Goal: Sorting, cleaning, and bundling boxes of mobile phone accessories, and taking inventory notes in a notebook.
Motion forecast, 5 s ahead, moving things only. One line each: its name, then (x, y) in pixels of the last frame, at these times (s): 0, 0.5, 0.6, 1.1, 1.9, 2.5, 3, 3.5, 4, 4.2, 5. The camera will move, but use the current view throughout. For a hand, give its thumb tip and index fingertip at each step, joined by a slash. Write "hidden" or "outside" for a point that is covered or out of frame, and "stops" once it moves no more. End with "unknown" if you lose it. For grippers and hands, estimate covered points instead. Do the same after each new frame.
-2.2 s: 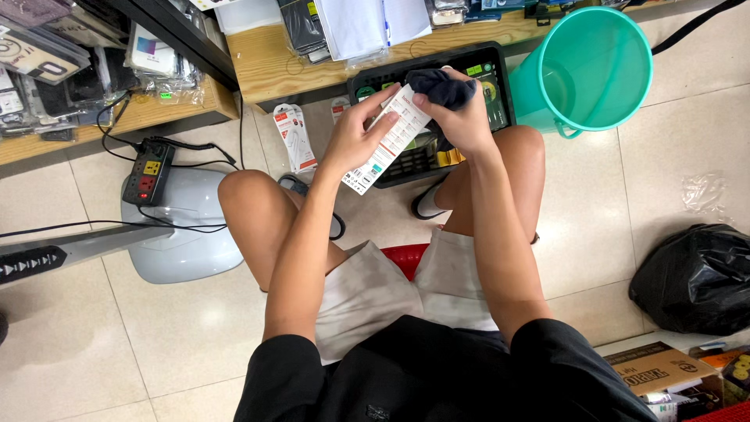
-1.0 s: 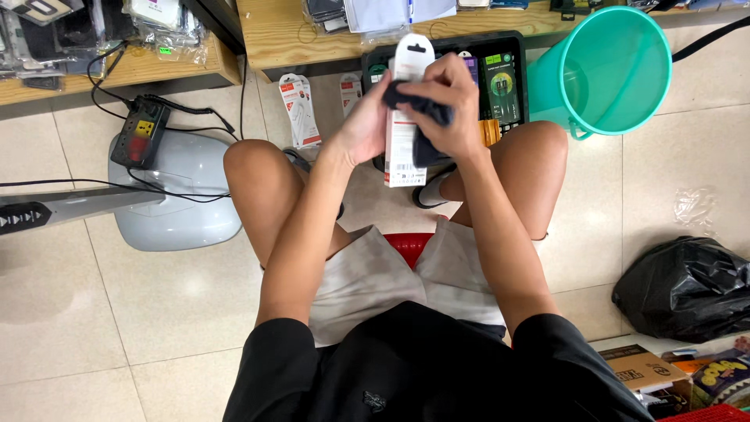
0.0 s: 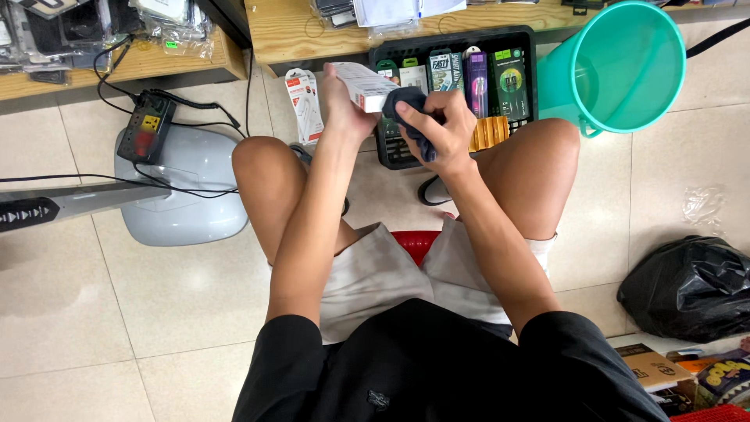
dark cleaning cloth: (410, 115) (406, 131) (390, 136) (351, 170) (334, 162) (349, 152) (347, 152) (381, 164) (419, 155) (448, 123) (435, 84)
white and red cable box: (361, 87) (330, 76) (333, 70) (312, 101) (300, 98) stops
white and red cable box: (353, 92) (353, 92) (353, 92) (353, 92) (353, 92) (353, 92) (346, 96) (355, 85) (371, 62) (344, 54) (403, 76)
left hand: (327, 63)/(365, 64) (276, 50)/(315, 43) (290, 39)/(296, 38) (390, 44)/(352, 12) (402, 28)/outside (412, 45)/(405, 16) (417, 51)/(416, 30) (381, 17)/outside (332, 33)/(374, 26) (309, 25)/(338, 19) (432, 75)/(413, 48)
right hand: (404, 113)/(401, 106) (375, 141)/(387, 90) (358, 143)/(368, 107) (345, 142)/(346, 148) (314, 132)/(332, 150) (368, 126)/(355, 134) (357, 118)/(348, 129) (375, 101)/(378, 116) (408, 95)/(398, 114) (450, 76)/(430, 84) (451, 70)/(454, 53)

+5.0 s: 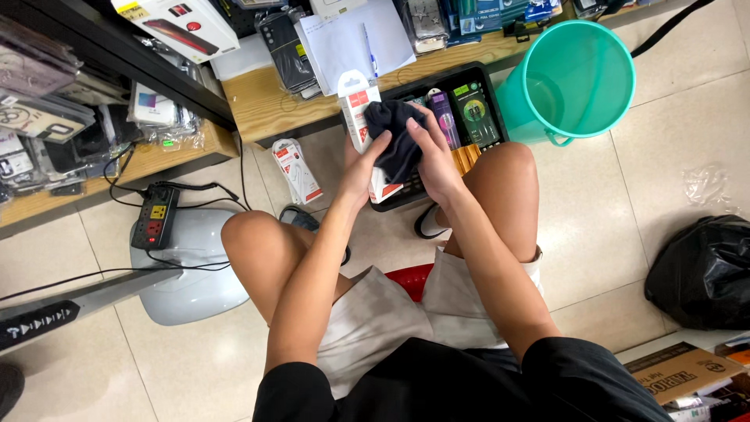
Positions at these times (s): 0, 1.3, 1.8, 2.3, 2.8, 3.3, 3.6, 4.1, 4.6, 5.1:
dark cleaning cloth: (395, 137) (393, 164) (424, 136) (421, 130) (401, 128) (392, 125) (396, 132) (371, 170) (392, 145) (378, 154)
white and red cable box: (367, 135) (344, 130) (361, 153) (378, 152) (343, 131) (325, 123) (322, 125) (334, 138) (317, 122) (355, 125)
left hand: (391, 130)/(372, 110) (369, 141)/(365, 116) (352, 135)/(378, 133) (377, 137)/(390, 137) (355, 113)/(348, 121) (320, 117)/(331, 99) (319, 119)/(328, 109) (318, 112)/(334, 119) (319, 104)/(323, 107) (337, 102)/(344, 102)
right hand: (405, 124)/(406, 108) (398, 140)/(400, 159) (473, 115)/(445, 119) (420, 138)/(419, 161) (431, 119)/(427, 128) (412, 136)/(419, 116) (428, 130)/(466, 114) (406, 137)/(358, 134) (407, 126)/(407, 130) (382, 188)/(365, 155)

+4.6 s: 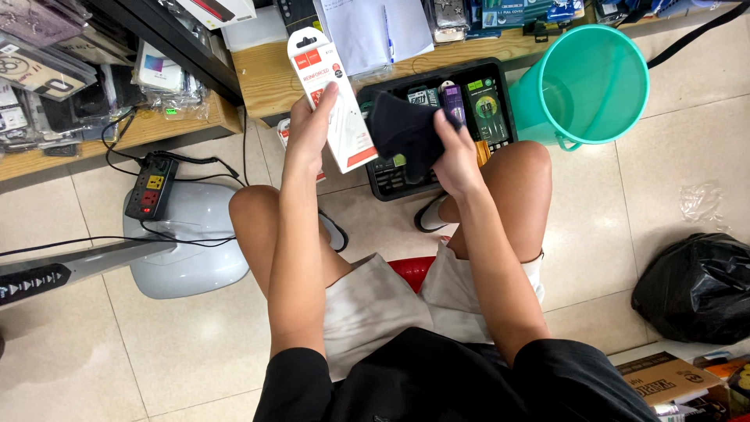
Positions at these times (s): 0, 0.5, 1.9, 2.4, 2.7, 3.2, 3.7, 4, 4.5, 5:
dark cleaning cloth: (407, 132) (395, 139) (494, 95) (386, 167) (398, 171) (458, 110) (440, 134) (379, 157) (434, 127) (504, 109)
white and red cable box: (333, 102) (369, 109) (439, 160) (365, 104) (395, 122) (421, 158) (359, 93) (385, 95) (423, 174) (443, 186)
left hand: (338, 82)/(340, 87) (357, 82)/(360, 84) (441, 182)/(451, 148) (354, 104)/(335, 79) (377, 115)/(370, 87) (421, 147)/(417, 113) (348, 99)/(367, 78) (367, 118)/(392, 97) (418, 147)/(445, 144) (436, 199)/(453, 178)
right hand: (424, 114)/(422, 119) (397, 174)/(381, 140) (499, 82)/(468, 77) (389, 154)/(394, 117) (408, 137)/(401, 113) (483, 89)/(458, 77) (481, 122)/(443, 93) (378, 165)/(385, 118) (439, 116)/(465, 70) (531, 72)/(499, 75)

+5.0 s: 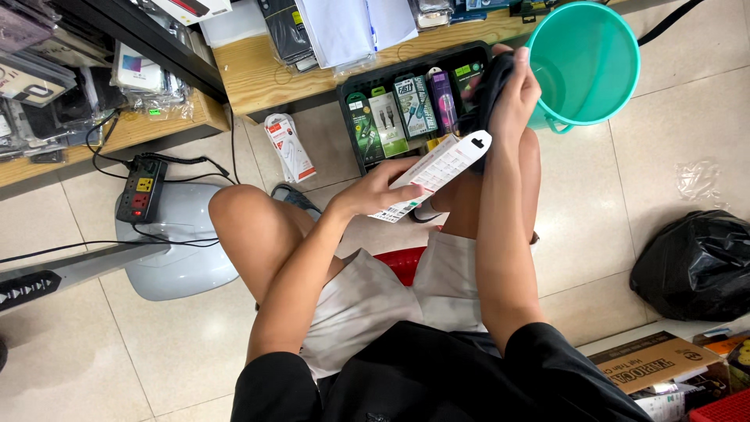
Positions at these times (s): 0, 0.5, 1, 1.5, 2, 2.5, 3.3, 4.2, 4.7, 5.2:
dark cleaning cloth: (490, 94) (406, 139) (404, 124) (464, 72) (379, 133) (354, 150) (417, 138) (414, 134) (427, 136) (442, 121)
white and red cable box: (431, 176) (354, 94) (398, 129) (415, 149) (338, 115) (315, 122) (344, 89) (389, 119) (390, 135) (395, 126)
left hand: (424, 189)/(441, 167) (345, 95)/(329, 74) (386, 124)/(386, 96) (403, 143)/(409, 118) (337, 83)/(349, 100) (308, 85)/(333, 116) (340, 83)/(343, 84) (386, 123)/(389, 79) (401, 152)/(413, 111) (397, 145)/(410, 100)
right hand: (515, 53)/(484, 59) (417, 127)/(417, 115) (393, 120)/(405, 114) (452, 64)/(457, 62) (383, 134)/(390, 105) (351, 153)/(353, 136) (437, 108)/(430, 104) (429, 114)/(427, 106) (410, 126)/(408, 121) (427, 107)/(424, 106)

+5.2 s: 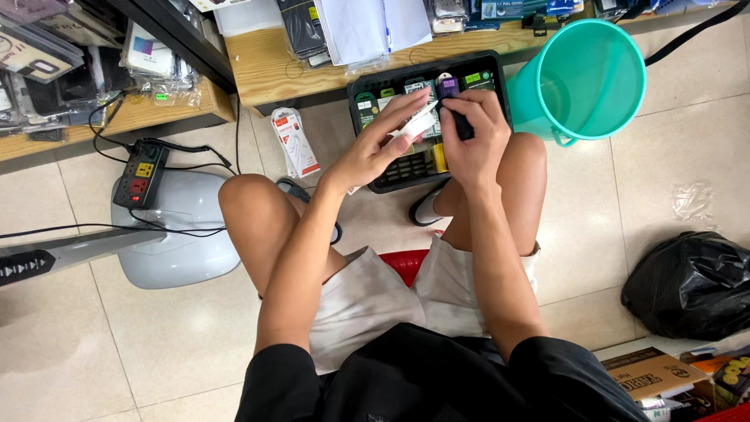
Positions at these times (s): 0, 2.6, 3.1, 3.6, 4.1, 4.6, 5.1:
dark cleaning cloth: (461, 122) hidden hidden (554, 101) stops
white and red cable box: (410, 124) (387, 128) (385, 96) (296, 110) (306, 145) (293, 147) (289, 140)
left hand: (411, 143)/(427, 99) (389, 88)/(395, 75) (370, 62)/(375, 49) (268, 73)/(276, 70) (245, 131)/(233, 127) (281, 134)/(264, 138) (284, 124)/(280, 129)

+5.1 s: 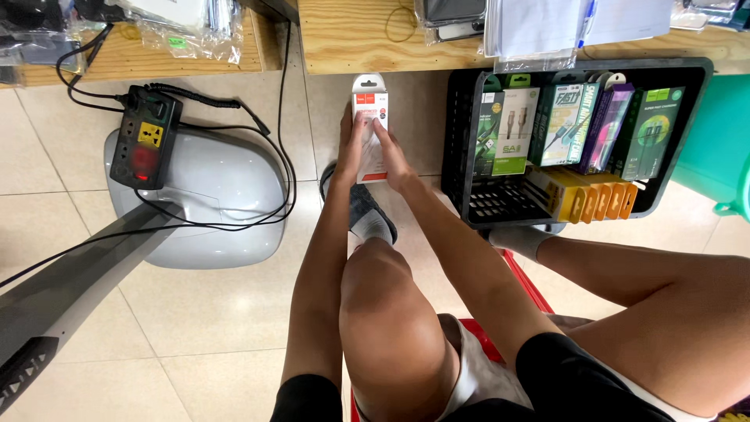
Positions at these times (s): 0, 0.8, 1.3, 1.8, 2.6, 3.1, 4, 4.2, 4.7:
white and red cable box: (370, 129) outside outside outside outside outside (617, 340) (523, 236) (509, 199)
stack of white and red cable boxes: (370, 129) outside outside outside outside outside (604, 320) (515, 224) (476, 175)
left hand: (370, 107)/(354, 96) outside outside outside outside outside (650, 382)/(579, 262) (578, 309)/(478, 198) (552, 252)/(430, 167)
right hand: (370, 108)/(382, 109) (620, 339)/(676, 279) outside outside outside outside outside/(652, 316) (524, 312)/(534, 227) (492, 246)/(475, 190)

